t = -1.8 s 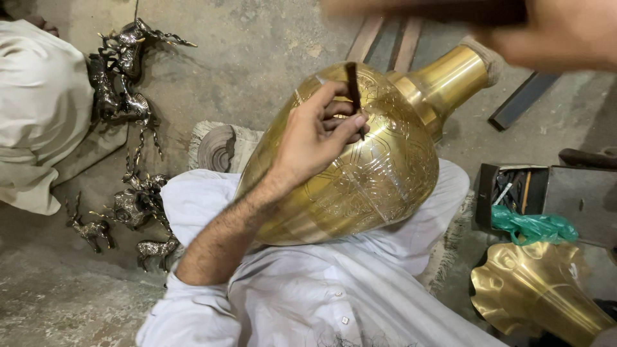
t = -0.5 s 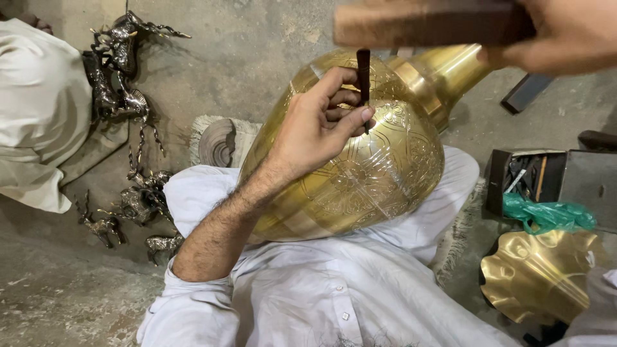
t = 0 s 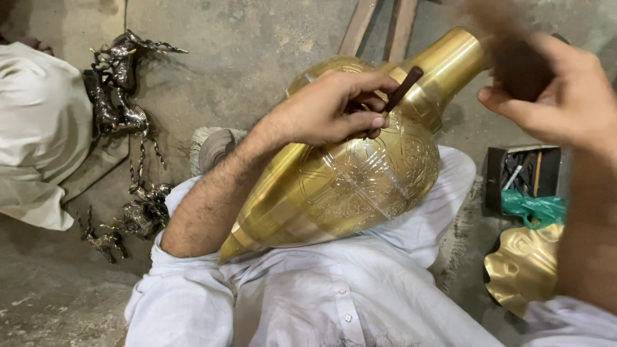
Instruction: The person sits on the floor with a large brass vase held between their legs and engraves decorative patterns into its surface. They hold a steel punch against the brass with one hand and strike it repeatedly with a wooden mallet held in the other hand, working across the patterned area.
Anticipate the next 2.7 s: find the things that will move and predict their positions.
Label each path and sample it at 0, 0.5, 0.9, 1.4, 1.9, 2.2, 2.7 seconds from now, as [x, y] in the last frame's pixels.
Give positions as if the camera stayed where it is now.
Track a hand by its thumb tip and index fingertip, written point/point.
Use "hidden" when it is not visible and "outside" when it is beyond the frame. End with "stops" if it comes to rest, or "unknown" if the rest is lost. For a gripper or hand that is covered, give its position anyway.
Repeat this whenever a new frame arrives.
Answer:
dark steel punch: [399, 93] [417, 123] [416, 143] [414, 120] [384, 92] [375, 89] [379, 92]
wooden mallet bar: [508, 48] [545, 138] [549, 167] [550, 116] [530, 46] [481, 21] [451, 39]
left hand: [383, 121]/[399, 88] [389, 141]/[421, 118] [388, 150]/[428, 141] [387, 140]/[418, 116] [377, 122]/[389, 88] [370, 118]/[376, 88] [373, 118]/[379, 89]
right hand: [485, 105]/[499, 77] [472, 149]/[491, 143] [475, 166]/[494, 161] [479, 151]/[494, 139] [476, 94]/[492, 71] [471, 74]/[490, 40] [481, 77]/[479, 36]

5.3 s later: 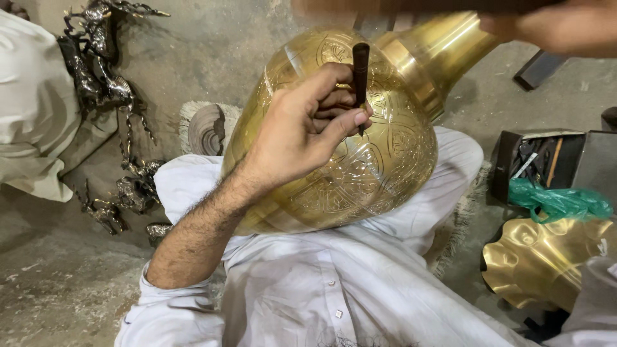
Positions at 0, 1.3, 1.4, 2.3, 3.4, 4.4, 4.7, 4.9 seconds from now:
dark steel punch: [361, 84] [423, 108] [428, 111] [433, 115] [421, 94] [352, 86] [380, 74] [391, 79]
wooden mallet bar: [424, 5] [592, 97] [500, 123] [458, 155] [590, 85] outside outside outside
left hand: [361, 117]/[358, 81] [391, 132]/[429, 96] [396, 135]/[433, 106] [402, 136]/[426, 123] [393, 124]/[426, 86] [358, 111]/[349, 80] [372, 109]/[379, 76] [384, 111]/[396, 68]
right hand: [467, 34]/[461, 4] [485, 132]/[505, 121] [474, 144]/[491, 131] [442, 181]/[462, 165] [509, 118]/[532, 104] [484, 15]/outside [483, 57]/outside [498, 72]/[517, 34]

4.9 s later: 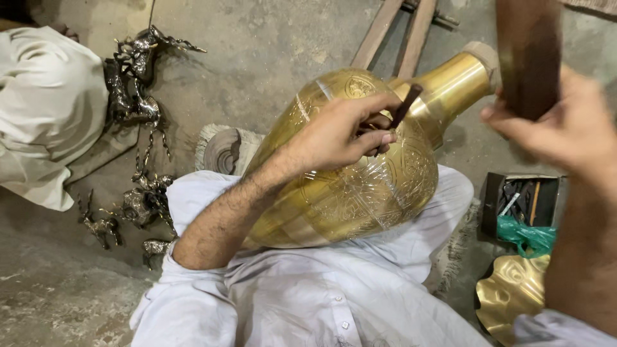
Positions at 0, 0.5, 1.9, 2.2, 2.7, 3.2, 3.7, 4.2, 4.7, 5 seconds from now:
dark steel punch: [401, 113] [426, 132] [436, 104] [424, 117] [438, 141] [403, 115] [359, 124] [353, 123] [394, 115] [426, 131]
wooden mallet bar: [528, 53] [492, 132] [544, 175] [458, 177] [509, 156] [512, 100] [436, 78] [432, 56] [470, 84] [566, 115]
left hand: [394, 138]/[405, 105] [400, 153]/[430, 120] [411, 134]/[439, 107] [406, 143]/[425, 113] [409, 159]/[447, 134] [394, 141]/[404, 102] [372, 145]/[360, 118] [367, 143]/[352, 122] [388, 136]/[395, 107] [406, 153]/[439, 118]
right hand: [487, 114]/[500, 87] [480, 164]/[498, 151] [478, 189]/[497, 185] [443, 200]/[462, 187] [494, 174]/[518, 166] [498, 127]/[515, 115] [488, 92]/[483, 82] [475, 83]/[464, 68] [501, 122]/[505, 96] [498, 164]/[523, 142]

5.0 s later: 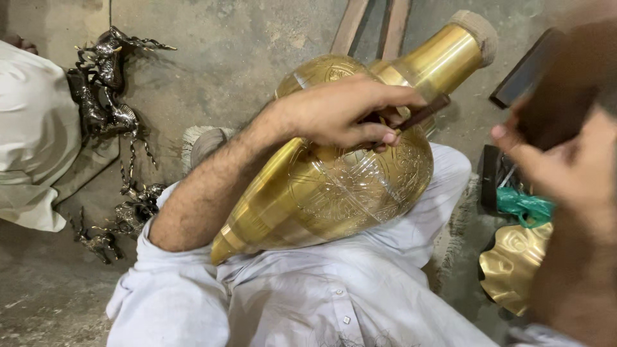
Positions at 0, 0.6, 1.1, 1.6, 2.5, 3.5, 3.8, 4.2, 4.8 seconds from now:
dark steel punch: [417, 117] [423, 107] [409, 106] [421, 121] [341, 107] [357, 93] [395, 100] [401, 105] [416, 130]
wooden mallet bar: [564, 82] [446, 156] [453, 150] [540, 110] [428, 34] [470, 3] [499, 62] [550, 64] [502, 146]
left hand: [399, 142]/[430, 100] [399, 137]/[433, 96] [386, 134]/[416, 97] [392, 143]/[431, 116] [349, 126]/[339, 107] [357, 121]/[359, 90] [379, 127]/[403, 84] [380, 133]/[410, 89] [384, 148]/[426, 126]
right hand: [495, 140]/[520, 115] [442, 191]/[463, 174] [453, 185]/[476, 164] [497, 153]/[523, 138] [478, 40]/[455, 14] [489, 59]/[486, 25] [503, 112]/[527, 77] [497, 126]/[519, 109] [466, 175]/[489, 163]

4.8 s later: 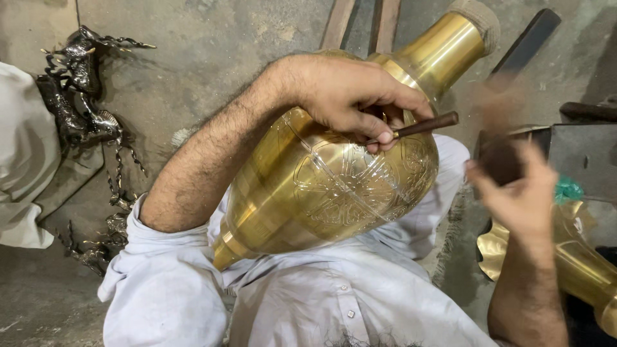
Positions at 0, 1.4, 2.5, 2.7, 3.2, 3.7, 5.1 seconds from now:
dark steel punch: [420, 127] [377, 94] [332, 105] [354, 87] [390, 97] [417, 103] [419, 145]
wooden mallet bar: [501, 135] [544, 12] [391, 22] [488, 15] [454, 80] [486, 73] [507, 177]
left hand: [388, 147]/[430, 122] [374, 124]/[381, 84] [345, 122]/[330, 99] [361, 114]/[352, 78] [385, 126]/[390, 87] [395, 132]/[413, 93] [401, 166]/[441, 160]
right hand: [467, 166]/[488, 152] [500, 66]/[516, 35] [480, 21]/outside [489, 62]/[507, 22] [480, 122]/[498, 87] [487, 124]/[514, 105] [466, 184]/[495, 178]

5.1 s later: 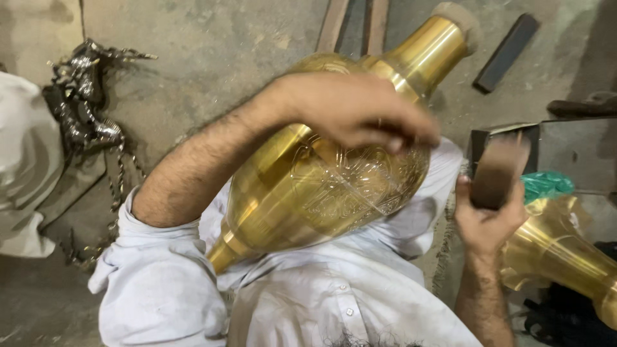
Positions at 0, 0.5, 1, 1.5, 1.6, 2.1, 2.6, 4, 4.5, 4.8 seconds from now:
dark steel punch: [410, 138] [416, 132] [422, 138] [408, 106] [395, 90] [328, 107] [331, 101] [364, 86] [367, 89] [379, 88]
wooden mallet bar: [498, 172] [448, 161] [536, 169] [543, 99] [559, 63] [400, 51] hidden [429, 99] [493, 31] [443, 53]
left hand: [394, 158]/[431, 151] [390, 149]/[424, 134] [389, 152]/[433, 137] [387, 131]/[417, 95] [380, 122]/[399, 81] [346, 121]/[329, 102] [344, 120]/[337, 101] [365, 111]/[370, 72] [363, 116]/[369, 76] [370, 119]/[383, 73]
right hand: [459, 180]/[488, 173] [439, 187]/[458, 176] [474, 176]/[493, 165] [486, 141]/[504, 140] [491, 120]/[514, 102] [455, 59]/[447, 34] unknown

